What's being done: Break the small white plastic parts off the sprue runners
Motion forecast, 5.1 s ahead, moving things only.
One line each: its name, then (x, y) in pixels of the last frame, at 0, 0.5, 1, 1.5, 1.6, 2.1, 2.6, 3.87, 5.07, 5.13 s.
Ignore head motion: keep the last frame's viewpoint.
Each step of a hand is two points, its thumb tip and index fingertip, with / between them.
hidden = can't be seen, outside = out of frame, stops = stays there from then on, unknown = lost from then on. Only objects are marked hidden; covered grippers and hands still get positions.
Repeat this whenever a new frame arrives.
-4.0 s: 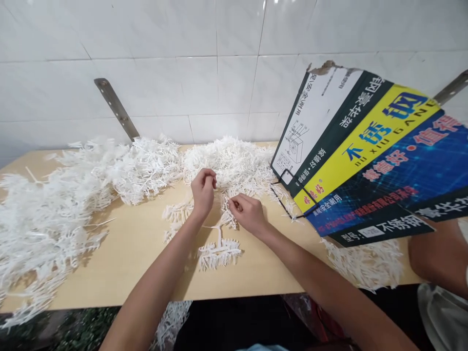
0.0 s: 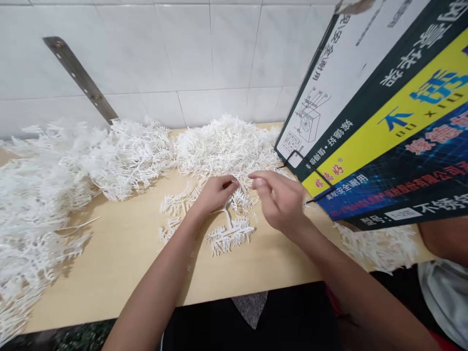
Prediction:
left hand: (239, 183)/(235, 193) (237, 176)/(235, 180) (249, 186)/(250, 195) (239, 176)/(237, 182) (241, 179)/(240, 184) (245, 185)/(240, 192) (242, 180)/(236, 185) (244, 182)/(243, 195) (239, 177)/(240, 190) (237, 175)/(238, 188)
right hand: (251, 186)/(243, 187) (249, 179)/(246, 178) (253, 177)/(253, 186) (245, 179)/(242, 169) (241, 182)/(239, 175) (259, 170)/(255, 177) (239, 186)/(237, 187) unknown

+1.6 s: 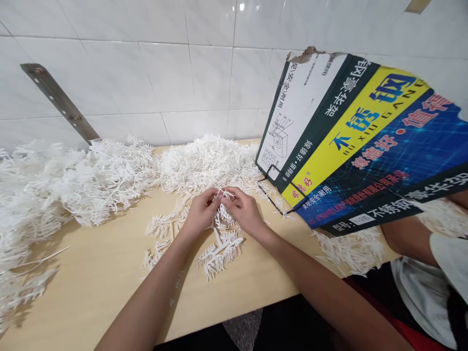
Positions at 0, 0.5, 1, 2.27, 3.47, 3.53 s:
left hand: (224, 194)/(223, 199) (227, 201)/(224, 207) (224, 196)/(220, 200) (226, 198)/(227, 210) (222, 193)/(223, 205) (219, 191)/(221, 203)
right hand: (223, 198)/(222, 190) (240, 185)/(237, 192) (222, 202)/(221, 202) unknown

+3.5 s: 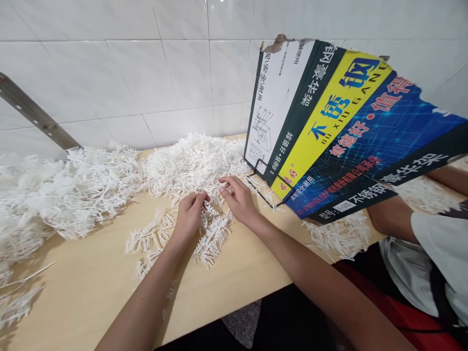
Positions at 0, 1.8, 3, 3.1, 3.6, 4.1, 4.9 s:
left hand: (206, 191)/(209, 202) (212, 198)/(206, 211) (221, 203)/(214, 217) (218, 199)/(214, 211) (221, 201)/(216, 215) (216, 200)/(210, 217) (215, 202)/(210, 220)
right hand: (220, 188)/(217, 182) (233, 177)/(229, 177) unknown

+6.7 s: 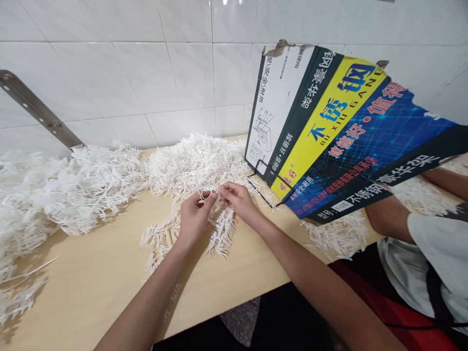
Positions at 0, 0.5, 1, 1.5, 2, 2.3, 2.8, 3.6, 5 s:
white plastic branched sprue runner: (203, 222) (204, 225) (203, 221) (205, 220) (203, 221) (205, 224) (204, 217) (191, 211) (199, 215)
left hand: (217, 192)/(215, 196) (217, 199)/(217, 203) (215, 191)/(212, 193) (216, 195)/(215, 198) (216, 193)/(214, 198) (220, 195)/(218, 205) (202, 185)/(211, 187) (171, 178)/(181, 179) (218, 199)/(214, 191)
right hand: (217, 189)/(218, 193) (220, 187)/(220, 188) (223, 182)/(213, 181) (240, 174)/(239, 173) (212, 197)/(214, 210) (218, 202)/(224, 215) (221, 187)/(218, 191) (210, 216)/(205, 213) (219, 192)/(214, 195)

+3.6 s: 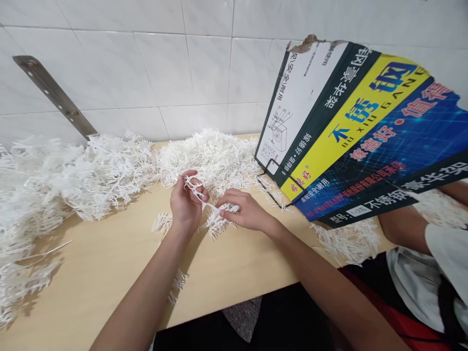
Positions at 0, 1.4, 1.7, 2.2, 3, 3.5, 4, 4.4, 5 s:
white plastic branched sprue runner: (203, 205) (210, 210) (210, 211) (213, 212) (206, 222) (208, 214) (210, 212) stops
left hand: (186, 171)/(195, 173) (229, 195)/(226, 187) (230, 199)/(228, 189) (239, 198)/(235, 200) (233, 210)/(226, 216) (228, 193)/(227, 200) (232, 195)/(230, 199) (235, 194)/(227, 208) (236, 197)/(237, 205)
right hand: (221, 211)/(216, 209) (230, 188)/(225, 192) (226, 192)/(226, 195) (230, 188)/(234, 194) (245, 179)/(246, 188) (235, 180)/(230, 199) (229, 193)/(230, 189) (232, 190)/(230, 179) (229, 193)/(225, 204)

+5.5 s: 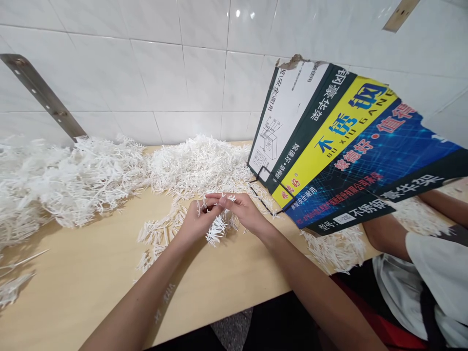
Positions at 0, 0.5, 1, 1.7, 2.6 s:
left hand: (227, 203)/(226, 213) (229, 208)/(223, 219) (227, 201)/(221, 215) (220, 200)/(218, 204) (228, 208)/(226, 208)
right hand: (221, 196)/(209, 202) (231, 183)/(227, 197) (218, 198)/(217, 205) (232, 185)/(228, 178) (225, 199)/(227, 202)

